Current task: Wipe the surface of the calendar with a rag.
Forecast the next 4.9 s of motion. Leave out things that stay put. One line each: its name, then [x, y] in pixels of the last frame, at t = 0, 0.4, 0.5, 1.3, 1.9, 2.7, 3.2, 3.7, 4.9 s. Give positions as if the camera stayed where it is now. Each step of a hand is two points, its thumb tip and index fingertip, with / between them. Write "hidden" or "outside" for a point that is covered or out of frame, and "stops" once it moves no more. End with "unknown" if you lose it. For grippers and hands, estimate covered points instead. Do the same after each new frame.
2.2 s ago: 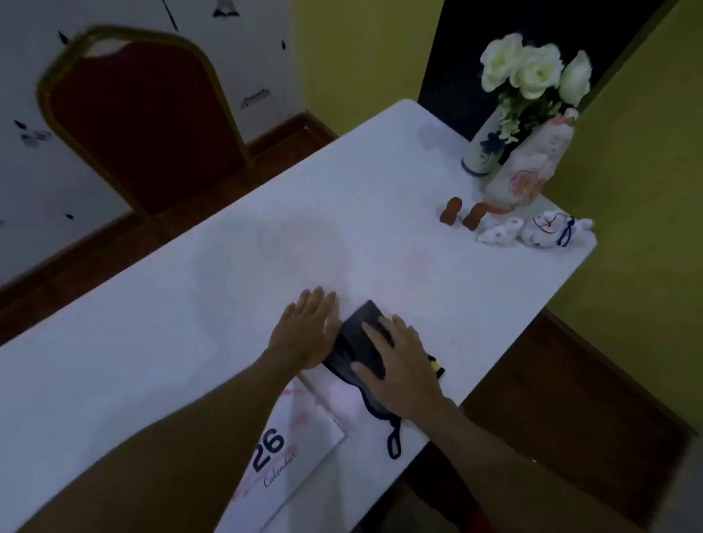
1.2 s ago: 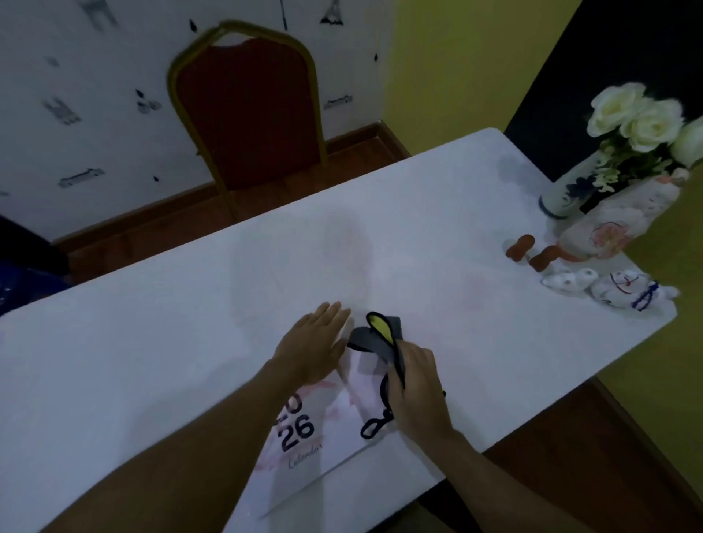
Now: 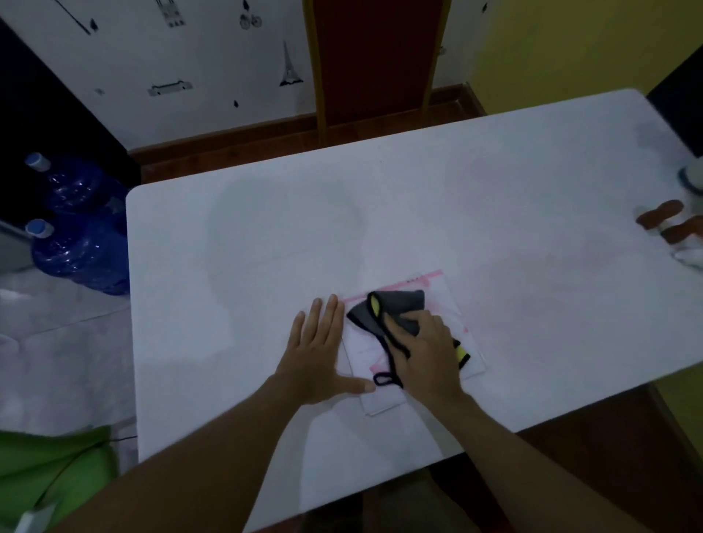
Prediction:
gray and yellow rag: [406, 335] [420, 322] [418, 313] [402, 334] [389, 357] [426, 360] [410, 394] [457, 337] [390, 358]
left hand: [374, 384]/[336, 301] [375, 383]/[331, 298] [374, 383]/[329, 299] [374, 400]/[333, 300] [374, 403]/[331, 300] [376, 402]/[339, 299] [375, 406]/[339, 300] [376, 405]/[340, 300] [366, 402]/[329, 300]
right hand: [396, 336]/[388, 310] [400, 315]/[396, 294] [396, 306]/[397, 289] [386, 335]/[380, 310] [357, 357]/[356, 336] [400, 354]/[406, 335] [390, 387]/[393, 363] [442, 336]/[456, 309] [372, 360]/[358, 331]

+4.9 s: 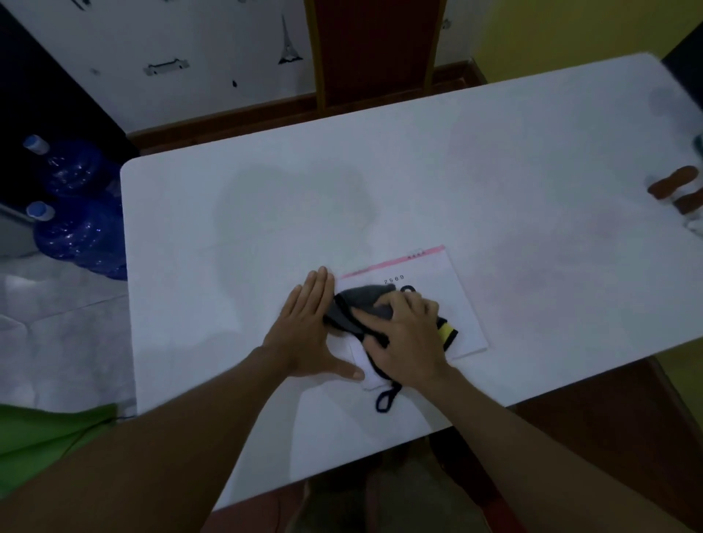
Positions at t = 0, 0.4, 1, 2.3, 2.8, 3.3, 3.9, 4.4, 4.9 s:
gray and yellow rag: [390, 329] [425, 337] [429, 335] [412, 315] [407, 311] [409, 348] [441, 318] [409, 303] [397, 324]
right hand: [371, 330]/[357, 302] [400, 331]/[398, 305] [408, 330]/[409, 302] [396, 316]/[398, 286] [390, 308]/[387, 283] [393, 347]/[393, 313] [427, 313]/[438, 283] [392, 304]/[393, 272] [384, 330]/[373, 301]

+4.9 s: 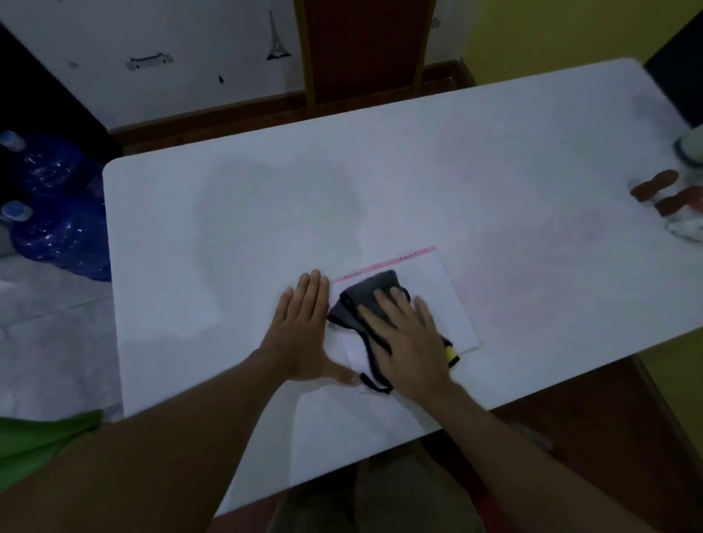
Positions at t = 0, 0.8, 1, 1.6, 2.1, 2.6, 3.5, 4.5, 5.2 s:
gray and yellow rag: [390, 327] [417, 333] [392, 352] [428, 291] [391, 305] [441, 314] [414, 330] [432, 345] [533, 290]
left hand: [363, 375]/[320, 276] [363, 375]/[320, 275] [363, 376]/[321, 275] [363, 377]/[320, 275] [363, 375]/[320, 276] [364, 377]/[321, 276] [363, 376]/[321, 276] [394, 317]/[390, 311] [508, 261]/[515, 231]
right hand: [377, 334]/[366, 304] [401, 339]/[403, 307] [372, 359]/[373, 324] [411, 289]/[419, 259] [368, 304]/[378, 274] [417, 303]/[435, 278] [400, 333]/[394, 307] [428, 315]/[428, 304] [535, 278]/[544, 249]

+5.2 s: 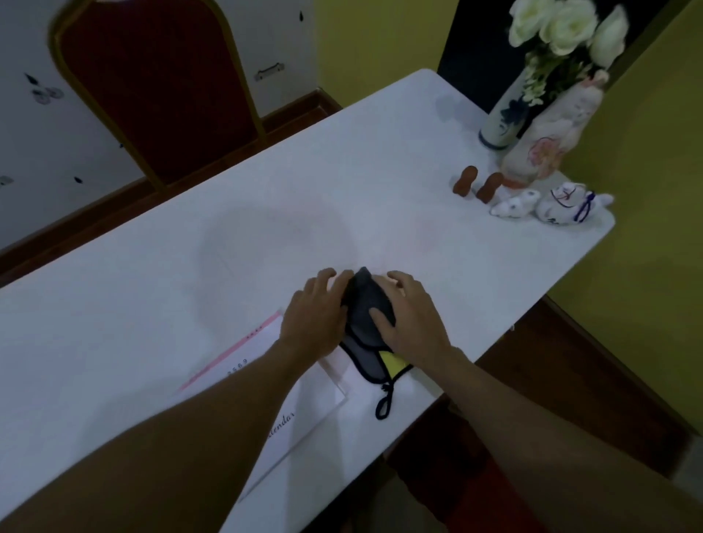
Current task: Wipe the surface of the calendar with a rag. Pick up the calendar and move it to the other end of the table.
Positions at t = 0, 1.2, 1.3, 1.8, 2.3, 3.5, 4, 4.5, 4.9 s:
white 2026 desk calendar: [264, 398] [264, 398] [258, 400] [252, 392] [202, 326] [219, 316] [223, 317] [223, 309] [262, 247]
left hand: [346, 305]/[346, 272] [252, 375]/[240, 338] [234, 397]/[212, 361] [211, 419]/[175, 418] [153, 362]/[114, 347] [170, 352]/[165, 329] [166, 350]/[164, 328] [151, 338]/[164, 316] [188, 254]/[201, 236]
right hand: [376, 312]/[379, 279] [297, 357]/[304, 333] [283, 367]/[300, 347] [273, 375]/[294, 339] [236, 314]/[265, 281] [235, 322]/[265, 302] [240, 323]/[272, 304] [259, 313]/[279, 301] [307, 259]/[324, 252]

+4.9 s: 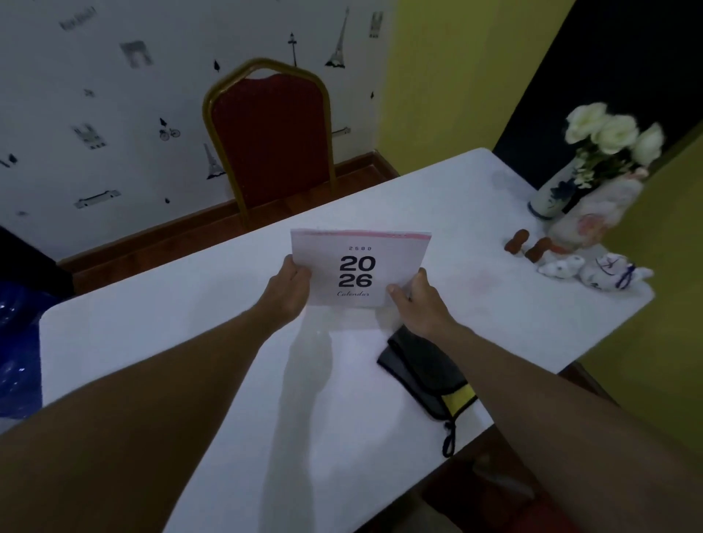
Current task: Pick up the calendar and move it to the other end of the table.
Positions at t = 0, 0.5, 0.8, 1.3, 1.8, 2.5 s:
white 2026 desk calendar: [357, 269] [456, 196] [486, 179] [498, 194] stops
left hand: [306, 266]/[313, 254] [412, 193]/[412, 185] [448, 176]/[449, 168] [470, 197]/[471, 186] [465, 208]/[464, 200] [464, 208]/[459, 202]
right hand: [391, 284]/[404, 281] [483, 212]/[496, 213] [509, 196]/[519, 199] [524, 208]/[529, 208] [521, 205]/[528, 205] [519, 213]/[517, 223]

